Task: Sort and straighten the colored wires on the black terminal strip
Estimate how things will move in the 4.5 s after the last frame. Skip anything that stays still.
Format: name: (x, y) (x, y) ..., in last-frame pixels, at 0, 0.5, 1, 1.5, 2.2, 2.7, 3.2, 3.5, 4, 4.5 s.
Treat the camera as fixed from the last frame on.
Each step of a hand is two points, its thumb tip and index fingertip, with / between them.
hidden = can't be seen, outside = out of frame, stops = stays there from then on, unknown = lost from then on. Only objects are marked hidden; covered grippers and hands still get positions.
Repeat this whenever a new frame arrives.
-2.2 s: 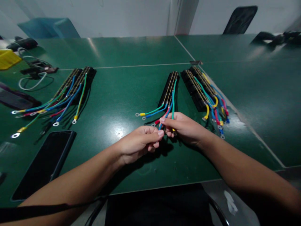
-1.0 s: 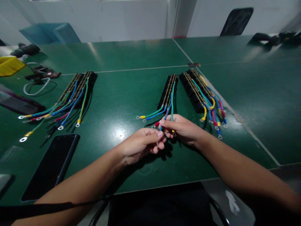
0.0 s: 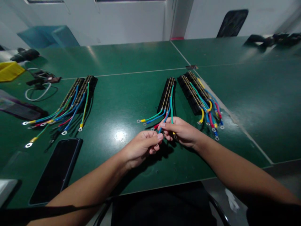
left hand: (164, 135)/(160, 144) (165, 136)/(160, 145) (165, 135)/(163, 143) (165, 136)/(162, 143) (164, 136)/(162, 143) (167, 136)/(164, 144) (166, 138)/(163, 147) (169, 147)/(158, 143) (160, 141)/(157, 144) (159, 140)/(156, 142)

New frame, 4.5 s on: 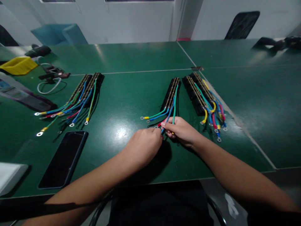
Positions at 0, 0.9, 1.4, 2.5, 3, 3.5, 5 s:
left hand: (161, 137)/(158, 139) (154, 133)/(151, 136) (152, 132)/(148, 136) (154, 134)/(149, 137) (154, 134)/(149, 136) (154, 133)/(149, 138) (154, 136)/(151, 137)

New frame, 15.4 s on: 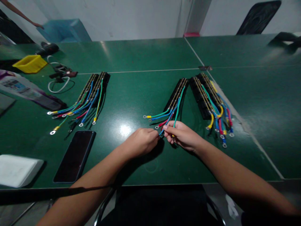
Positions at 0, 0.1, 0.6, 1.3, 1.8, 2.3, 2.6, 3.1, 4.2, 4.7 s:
black terminal strip with colored wires: (175, 100) (175, 100) (175, 100) (175, 100) (174, 100) (174, 100) (174, 100) (173, 98) (168, 97) (168, 97)
left hand: (158, 138)/(156, 141) (158, 139)/(157, 140) (158, 139)/(156, 140) (158, 139)/(155, 141) (161, 142)/(157, 141) (163, 145)/(158, 140) (160, 139)/(156, 141) (149, 125)/(147, 127) (161, 133)/(158, 131) (159, 134)/(155, 135)
right hand: (162, 127)/(166, 132) (162, 127)/(166, 132) (161, 127)/(166, 132) (162, 127)/(166, 131) (161, 127)/(166, 131) (162, 127)/(166, 130) (161, 126)/(166, 130) (175, 113)/(173, 123) (161, 121)/(165, 125) (159, 122)/(162, 128)

